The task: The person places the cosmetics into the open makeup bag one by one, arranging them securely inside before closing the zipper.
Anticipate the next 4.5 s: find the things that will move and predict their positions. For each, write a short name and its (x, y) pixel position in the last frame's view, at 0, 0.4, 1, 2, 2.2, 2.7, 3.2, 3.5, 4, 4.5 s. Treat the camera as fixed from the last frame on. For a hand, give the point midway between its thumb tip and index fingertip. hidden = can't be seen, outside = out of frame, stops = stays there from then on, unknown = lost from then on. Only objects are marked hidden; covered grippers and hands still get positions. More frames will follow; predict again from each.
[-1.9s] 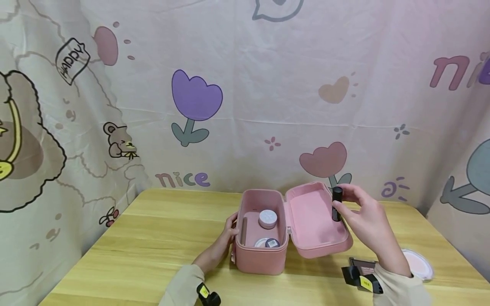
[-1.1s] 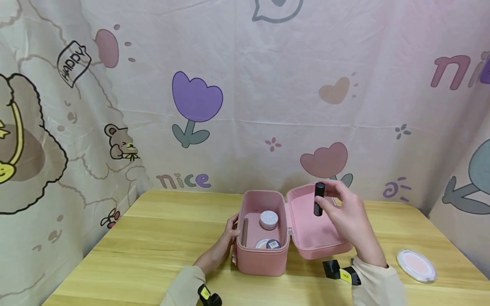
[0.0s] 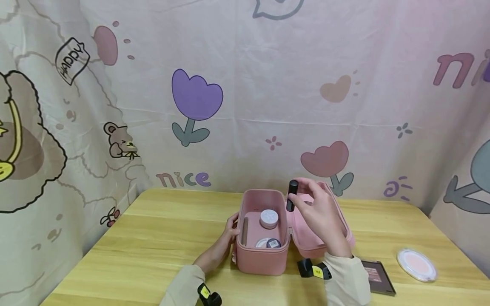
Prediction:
black lipstick tube: (292, 196) (281, 194) (270, 196) (254, 214) (253, 216) (250, 229) (249, 235) (248, 236) (257, 236) (257, 236)
right hand: (289, 192) (277, 190) (265, 193) (245, 209) (245, 211) (243, 220) (243, 235) (245, 229) (248, 214) (262, 194)

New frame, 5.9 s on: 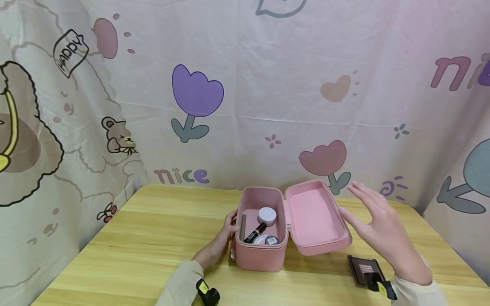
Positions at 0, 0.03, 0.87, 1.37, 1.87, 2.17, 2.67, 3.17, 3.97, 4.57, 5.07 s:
dark square eyeshadow palette: (367, 272) (367, 272) (367, 272) (367, 272) (367, 272) (368, 272) (363, 262) (363, 256) (366, 244) (366, 234) (373, 229)
right hand: (342, 200) (344, 200) (366, 218) (364, 241) (362, 265) (361, 269) (363, 260) (359, 257) (363, 247) (362, 234) (369, 229)

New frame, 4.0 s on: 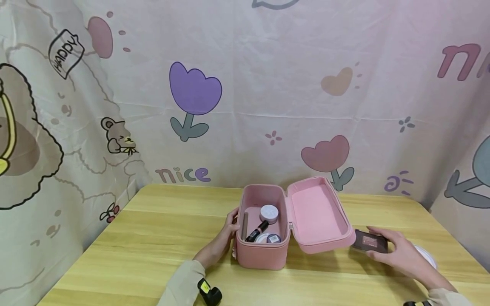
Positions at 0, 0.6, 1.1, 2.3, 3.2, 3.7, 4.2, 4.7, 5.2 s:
dark square eyeshadow palette: (370, 242) (370, 232) (377, 227) (377, 233) (369, 231) (354, 230) (333, 223) (324, 215) (306, 215)
right hand: (367, 244) (366, 231) (373, 227) (374, 234) (364, 236) (349, 236) (329, 228) (317, 218) (301, 219)

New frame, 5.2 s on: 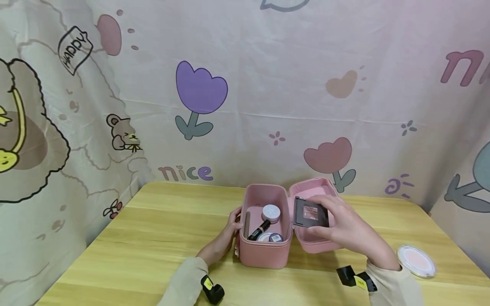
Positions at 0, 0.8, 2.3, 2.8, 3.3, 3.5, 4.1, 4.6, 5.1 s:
dark square eyeshadow palette: (311, 213) (302, 202) (262, 205) (260, 206) (257, 223) stops
right hand: (304, 218) (295, 203) (254, 206) (251, 207) (247, 205) (248, 203) (251, 203) (262, 196) (299, 188)

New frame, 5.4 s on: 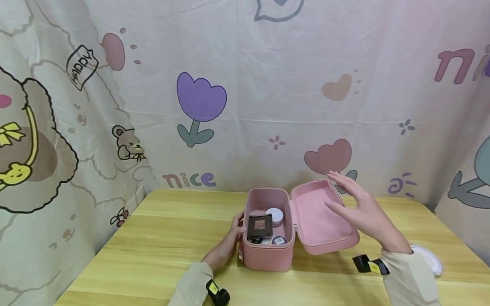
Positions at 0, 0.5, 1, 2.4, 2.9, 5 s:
right hand: (323, 190) (328, 193) (342, 200) (426, 238) (427, 249) (415, 249)

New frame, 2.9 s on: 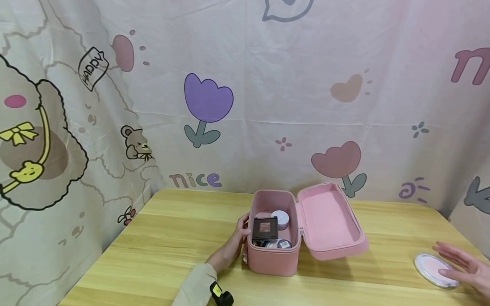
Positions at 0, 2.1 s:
right hand: (441, 258) (428, 258)

